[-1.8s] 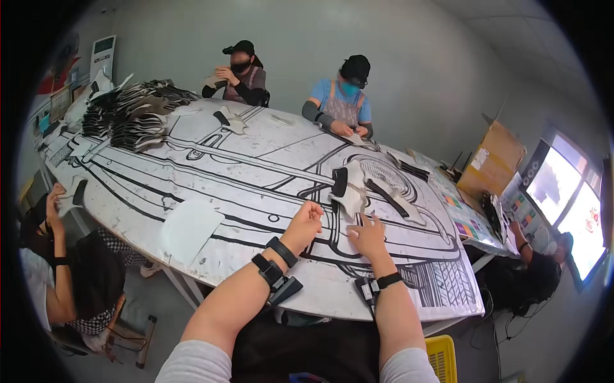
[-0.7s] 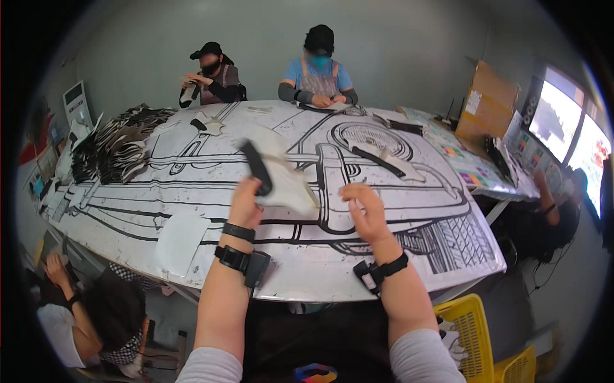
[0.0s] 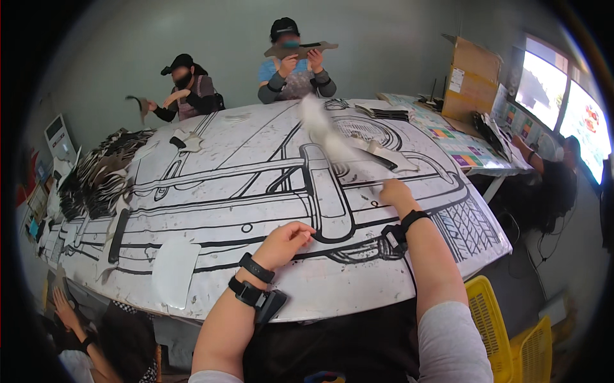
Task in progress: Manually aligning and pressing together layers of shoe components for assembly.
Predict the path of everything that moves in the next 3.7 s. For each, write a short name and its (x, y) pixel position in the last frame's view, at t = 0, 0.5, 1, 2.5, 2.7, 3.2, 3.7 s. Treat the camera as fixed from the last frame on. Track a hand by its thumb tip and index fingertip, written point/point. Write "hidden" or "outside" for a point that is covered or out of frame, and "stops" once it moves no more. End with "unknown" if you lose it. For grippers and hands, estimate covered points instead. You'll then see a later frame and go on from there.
beige shoe heel panel with black padded collar: (338, 146) (317, 171) (316, 196) (316, 273) stops
white half-oval stiffener insert: (175, 272) (175, 272) (175, 272) (293, 300) (314, 300) (321, 293) (312, 296)
left hand: (310, 235)/(315, 233) (315, 238)/(321, 238) (280, 210)/(285, 198) (235, 317)/(240, 306) (278, 301)/(267, 282) (284, 299)/(273, 280) (280, 300)/(267, 284)
right hand: (382, 193)/(385, 192) (371, 172)/(373, 167) (357, 220)/(348, 215) (355, 323)/(362, 288) (345, 309)/(361, 283) (348, 301)/(368, 289) (345, 300)/(354, 296)

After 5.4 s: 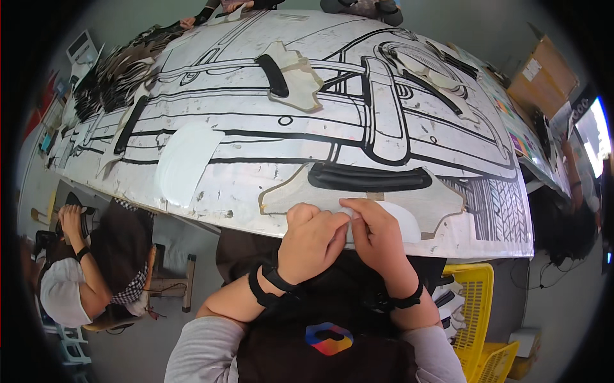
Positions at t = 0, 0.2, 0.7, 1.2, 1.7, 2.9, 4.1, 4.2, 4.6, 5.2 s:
beige shoe heel panel with black padded collar: (365, 194) (358, 194) (357, 194) (359, 194) (349, 198) stops
white half-oval stiffener insert: (369, 218) (359, 222) (358, 221) (359, 221) (342, 225) (337, 224) (336, 226) (337, 226) stops
left hand: (339, 231)/(347, 219) (307, 246)/(321, 237) (306, 239)/(301, 237) (306, 239)/(303, 236) (253, 234)/(260, 232) (378, 237)/(387, 227) (379, 232)/(380, 219) (379, 232)/(381, 219) (378, 232)/(381, 220) (337, 255)/(350, 231)
right hand: (358, 217)/(347, 204) (345, 222)/(336, 208) (331, 227)/(340, 210) (326, 230)/(337, 212) (399, 263)/(405, 241) (395, 256)/(401, 246) (396, 254)/(401, 246) unknown

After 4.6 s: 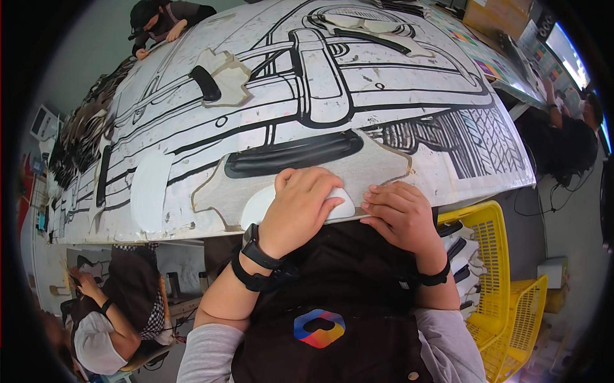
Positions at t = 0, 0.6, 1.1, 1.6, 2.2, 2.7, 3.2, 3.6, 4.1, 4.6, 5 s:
beige shoe heel panel with black padded collar: (297, 172) (298, 176) (292, 177) (252, 65) (293, 79) (301, 65) (282, 64) (305, 76) (308, 97) (310, 99) (323, 66)
white half-oval stiffener insert: (297, 206) (299, 202) (297, 201) (281, 143) (265, 79) hidden hidden hidden hidden hidden hidden
left hand: (339, 202)/(338, 188) (301, 237)/(304, 209) (295, 239)/(308, 213) (72, 139)/(60, 128) (246, 109)/(269, 95) (254, 97)/(270, 66) (255, 98)/(242, 69) (276, 102)/(276, 108) (282, 121)/(277, 126) (293, 119)/(285, 129) (274, 113)/(267, 117)
right hand: (367, 219)/(370, 208) (345, 237)/(340, 210) (329, 193)/(324, 182) (310, 84)/(307, 67) (305, 122)/(286, 94) (318, 80)/(307, 54) (325, 89)/(329, 76) (307, 106)/(314, 108) (312, 131)/(312, 133) (306, 129)/(310, 133) (301, 94)/(290, 83)

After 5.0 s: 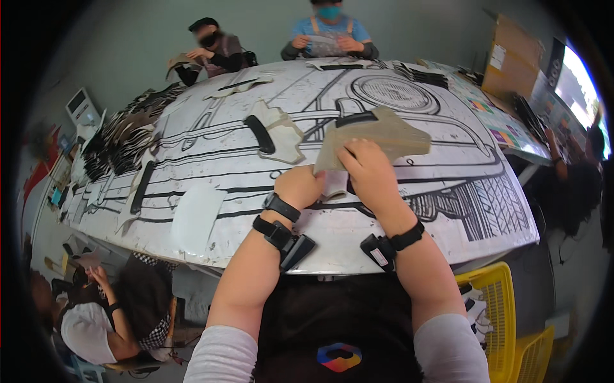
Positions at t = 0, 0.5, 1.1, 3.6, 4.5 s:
beige shoe heel panel with black padded collar: (369, 142) (366, 140) (343, 142) (460, 367) hidden
beige shoe heel panel with black padded collar: (275, 132) (275, 132) (275, 132) (258, 140) (353, 186)
left hand: (323, 175)/(315, 178) (329, 168)/(341, 139) (307, 149)/(308, 140) (236, 147)/(234, 144) (309, 175)/(319, 166)
right hand: (352, 165)/(345, 154) (355, 166)/(344, 151) (377, 151)/(382, 145) (454, 379)/(452, 380) (417, 164)/(416, 152)

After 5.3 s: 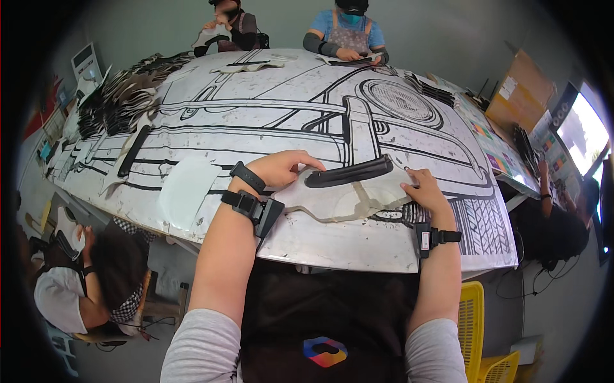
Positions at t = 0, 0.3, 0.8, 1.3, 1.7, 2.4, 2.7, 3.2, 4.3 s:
beige shoe heel panel with black padded collar: (353, 191) (349, 193) (342, 202) (336, 201) (339, 207) (340, 218) stops
white half-oval stiffener insert: (187, 191) (187, 191) (187, 191) (188, 184) (193, 177) (347, 216) (351, 223) (349, 227) (341, 233)
left hand: (293, 179)/(323, 170) (288, 172)/(317, 164) (272, 172)/(275, 149) (195, 211)/(180, 190) (179, 204)/(168, 192) (306, 218)/(298, 195) (312, 229)/(307, 204) (313, 230)/(312, 209) (312, 235)/(312, 209)
right hand: (404, 185)/(410, 170) (402, 195)/(409, 175) (399, 208)/(402, 192) (396, 213)/(401, 191) (395, 222)/(401, 200) (374, 232)/(386, 218) (379, 231)/(399, 221) (370, 235)/(396, 217) (368, 238)/(381, 241)

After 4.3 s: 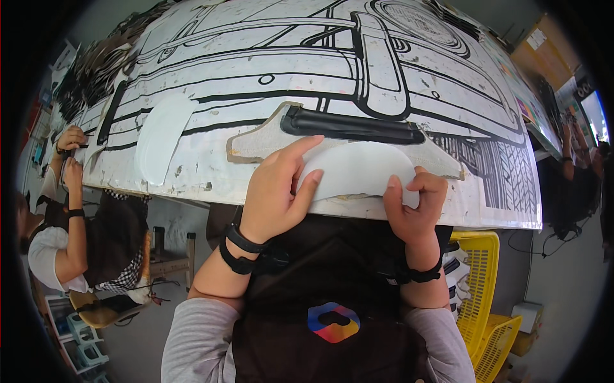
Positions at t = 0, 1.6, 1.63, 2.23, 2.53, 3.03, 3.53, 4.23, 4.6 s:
beige shoe heel panel with black padded collar: (347, 146) (348, 147) (349, 147) (346, 152) (346, 152) (368, 149) (382, 155) stops
white half-oval stiffener insert: (357, 171) (358, 174) (360, 174) (367, 179) (368, 189) (352, 170) (339, 177) (361, 166) (360, 166)
left hand: (317, 175)/(315, 140) (327, 179)/(328, 148) (328, 178)/(329, 148) (335, 177)/(339, 151) (334, 179)/(338, 151) (296, 165)/(298, 142) (291, 168)/(290, 146) (303, 179)/(284, 129) (306, 178)/(288, 130)
right hand: (391, 178)/(409, 184) (392, 185)/(399, 186) (393, 182)/(401, 183) (405, 176)/(416, 165) (405, 188)/(418, 177) (373, 173)/(386, 158) (357, 173)/(362, 160) (282, 162)/(290, 155) (281, 166)/(289, 162)

